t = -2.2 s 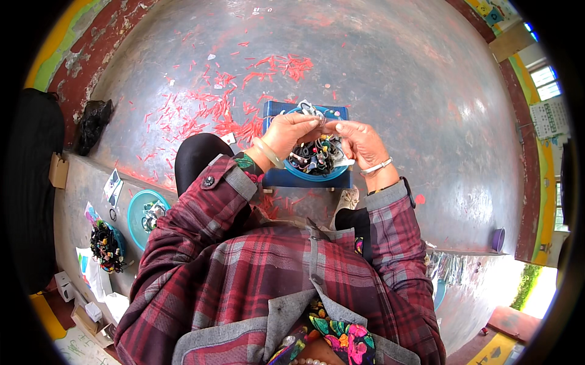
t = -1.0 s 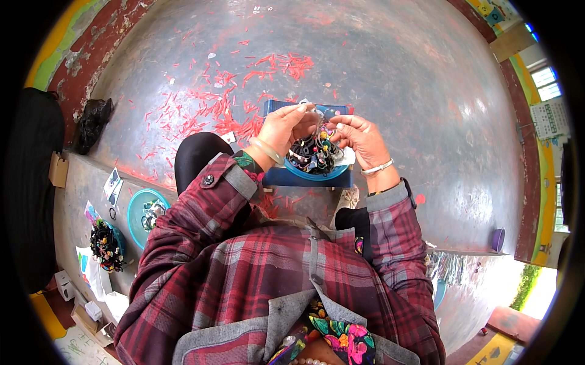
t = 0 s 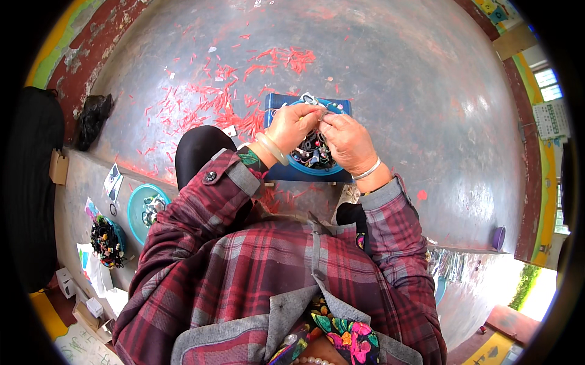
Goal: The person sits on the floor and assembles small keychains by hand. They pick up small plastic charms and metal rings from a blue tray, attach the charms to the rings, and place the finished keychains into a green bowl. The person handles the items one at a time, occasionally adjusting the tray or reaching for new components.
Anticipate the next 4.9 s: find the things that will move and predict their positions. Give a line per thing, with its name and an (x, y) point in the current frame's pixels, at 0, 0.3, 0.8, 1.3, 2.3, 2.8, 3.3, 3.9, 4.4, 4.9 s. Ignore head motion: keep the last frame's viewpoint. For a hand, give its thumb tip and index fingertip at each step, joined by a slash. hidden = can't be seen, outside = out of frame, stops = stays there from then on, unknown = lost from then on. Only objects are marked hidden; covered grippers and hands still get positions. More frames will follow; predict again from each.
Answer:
clear plastic packaging bag: (322, 116) (305, 94) (303, 95) (304, 97) (305, 99) (314, 118) (318, 125) (320, 126) (322, 130) (323, 132)
brown hair ties with pink and orange beads: hidden hidden (323, 135) (321, 142) (345, 115) (344, 112) (330, 120) (327, 125) (327, 131) (324, 134)
left hand: (316, 115)/(322, 111) (295, 90)/(299, 90) (296, 92)/(297, 95) (296, 97)/(300, 95) (295, 99)/(296, 99) (312, 118)/(309, 119) (319, 124)/(315, 124) (314, 125)/(315, 120) (314, 130)/(318, 125) (316, 132)/(321, 128)
right hand: (328, 134)/(320, 122) (355, 113)/(351, 106) (330, 142)/(325, 139) (321, 151)/(322, 142) (359, 107)/(352, 108) (363, 102)/(353, 103) (340, 113)/(336, 113) (343, 124)/(343, 120) (342, 126)/(346, 124) (334, 131)/(337, 128)

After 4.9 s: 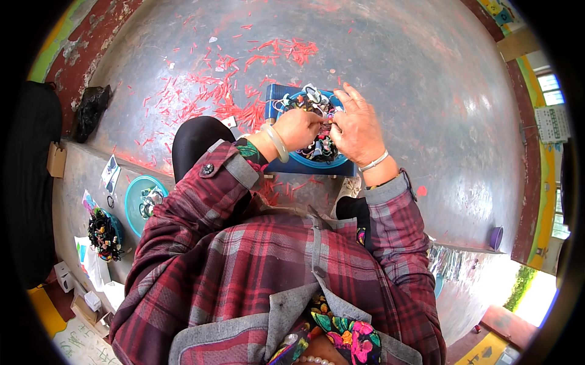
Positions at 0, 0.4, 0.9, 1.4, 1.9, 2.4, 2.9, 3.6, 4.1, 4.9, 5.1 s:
clear plastic packaging bag: (325, 124) (324, 121) (324, 125) (324, 116) (321, 120) (322, 125) (320, 124) (323, 111) (330, 111) (341, 98) (340, 100)
brown hair ties with pink and orange beads: (326, 126) (326, 124) (324, 129) (326, 121) (320, 124) (320, 129) (318, 130) (320, 120) (328, 120) (333, 114) (333, 117)
left hand: (318, 124)/(323, 120) (317, 119)/(323, 118) (321, 123)/(323, 122) (316, 106)/(326, 107) (318, 107)/(328, 112) (320, 113)/(326, 117) (321, 110)/(331, 113) (316, 97)/(329, 101) (320, 100)/(325, 103) (322, 114)/(326, 115) (324, 109)/(327, 107)
right hand: (337, 124)/(340, 120) (336, 120)/(338, 115) (332, 125)/(333, 120) (341, 118)/(342, 104) (332, 122)/(332, 115) (335, 123)/(335, 117) (333, 128)/(327, 117) (329, 117)/(328, 103) (347, 103)/(339, 110) (355, 101)/(350, 101) (353, 102)/(346, 102)

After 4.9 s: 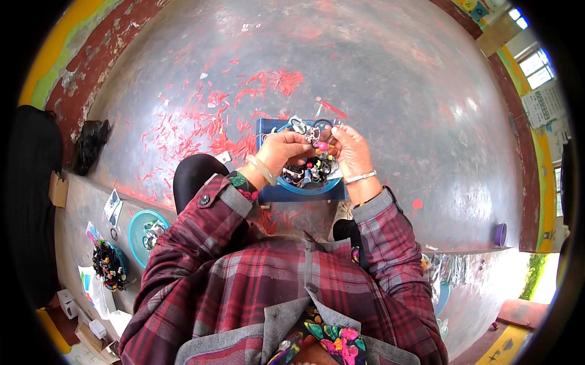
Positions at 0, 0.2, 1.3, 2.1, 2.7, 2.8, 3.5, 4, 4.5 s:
clear plastic packaging bag: (323, 127) (321, 129) (294, 130) (307, 138) (310, 141) (309, 142) (310, 150) stops
brown hair ties with pink and orange beads: (316, 143) (317, 146) (298, 140) (306, 147) (305, 148) (305, 151) (308, 159) (308, 164) (308, 164)
left hand: (307, 144)/(311, 144) (308, 140)/(311, 137) (283, 116)/(293, 118) (297, 128)/(309, 132) (295, 129)/(304, 130) (297, 131)/(307, 133) (310, 144)/(317, 143) (307, 153)/(312, 148) (309, 154)/(310, 151)
right hand: (335, 128)/(331, 129) (333, 130)/(327, 130) (316, 143)/(314, 145) (317, 140)/(317, 135) (323, 136)/(327, 132) (323, 138)/(327, 129) (317, 144)/(317, 139) (314, 147)/(318, 148) (315, 148)/(319, 149)

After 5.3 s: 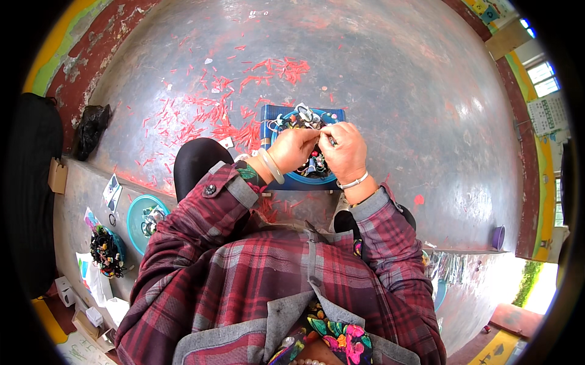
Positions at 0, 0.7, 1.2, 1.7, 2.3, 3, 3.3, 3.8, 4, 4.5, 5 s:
clear plastic packaging bag: (318, 141) (319, 141) (308, 127) (305, 127) (306, 129) (306, 129) (306, 129) (309, 129) (307, 130) (316, 130) (319, 133)
brown hair ties with pink and orange beads: (314, 152) (315, 150) (304, 134) (304, 135) (304, 136) (304, 136) (304, 136) (306, 136) (305, 138) (311, 137) (313, 139)
thin red peel-off strip: hidden (321, 132) (362, 115) (385, 137) (385, 138) hidden hidden hidden hidden hidden hidden
left hand: (316, 142)/(321, 137) (315, 137)/(318, 132) (299, 114)/(310, 117) (299, 115)/(308, 118) (299, 117)/(309, 120) (300, 118)/(308, 123) (300, 119)/(308, 123) (303, 118)/(312, 122) (301, 119)/(310, 124) (301, 115)/(313, 118) (308, 119)/(317, 118)
right hand: (324, 134)/(327, 133) (326, 133)/(329, 132) (373, 115)/(371, 114) (394, 129)/(392, 133) (393, 133)/(396, 123) (398, 125)/(401, 130) (393, 129)/(400, 119) (408, 130)/(419, 126) (410, 121)/(412, 121) (331, 127)/(329, 122) (329, 128)/(327, 128)

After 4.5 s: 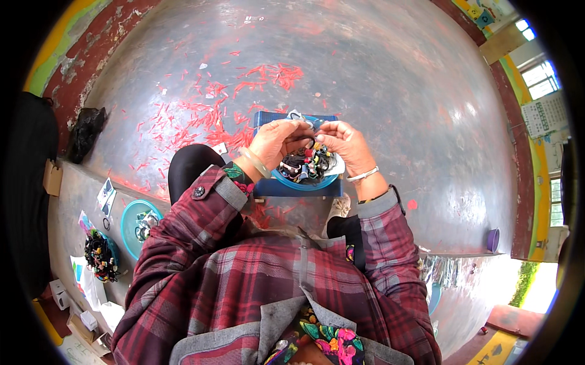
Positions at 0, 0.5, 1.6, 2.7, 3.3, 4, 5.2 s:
clear plastic packaging bag: (308, 137) (312, 140) (312, 143) (310, 144) (313, 142) (311, 148) (106, 198)
brown hair ties with pink and orange beads: (303, 144) (305, 146) (310, 147) (307, 150) (310, 150) (309, 154) (111, 199)
left hand: (294, 122)/(305, 125) (300, 126)/(309, 125) (298, 128)/(309, 125) (307, 137)/(311, 136) (305, 130)/(314, 133) (308, 135)/(309, 140) (100, 199)/(103, 196)
right hand: (323, 134)/(322, 129) (321, 135)/(319, 135) (328, 134)/(323, 132) (316, 137)/(315, 134) (324, 133)/(320, 132) (320, 135)/(316, 133) (335, 126)/(332, 130)

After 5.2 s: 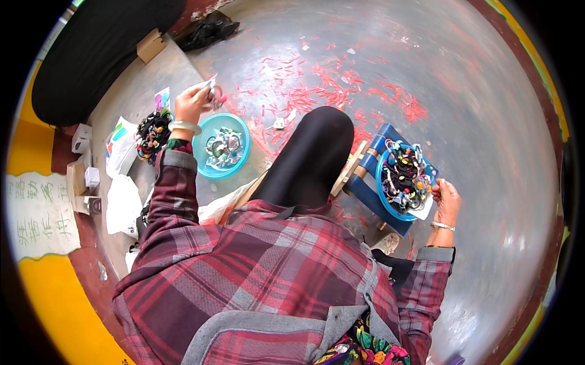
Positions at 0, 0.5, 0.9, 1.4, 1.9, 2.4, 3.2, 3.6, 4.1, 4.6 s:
clear plastic packaging bag: (213, 92) (223, 141) stops
brown hair ties with pink and orange beads: (217, 96) (220, 145) hidden hidden hidden hidden hidden hidden hidden hidden
clear plastic packaging bag: hidden hidden hidden hidden (423, 195) (423, 195) (427, 195) (445, 177) (427, 169) (433, 176)
left hand: (208, 88)/(211, 88) (198, 131)/(201, 134) (271, 63)/(277, 59) (405, 148)/(405, 150) (409, 150)/(409, 152) (411, 153)/(411, 155) (413, 156)/(412, 156) (421, 161)/(422, 163) (421, 161)/(422, 168) (428, 168)/(428, 172)
right hand: (442, 179)/(437, 180) (438, 182)/(432, 184) (451, 183)/(445, 183) (458, 194)/(454, 193) (425, 201)/(429, 205) (423, 202)/(427, 204) (430, 201)/(432, 204) (447, 189)/(440, 190) (430, 183)/(425, 181) (432, 181)/(430, 181)

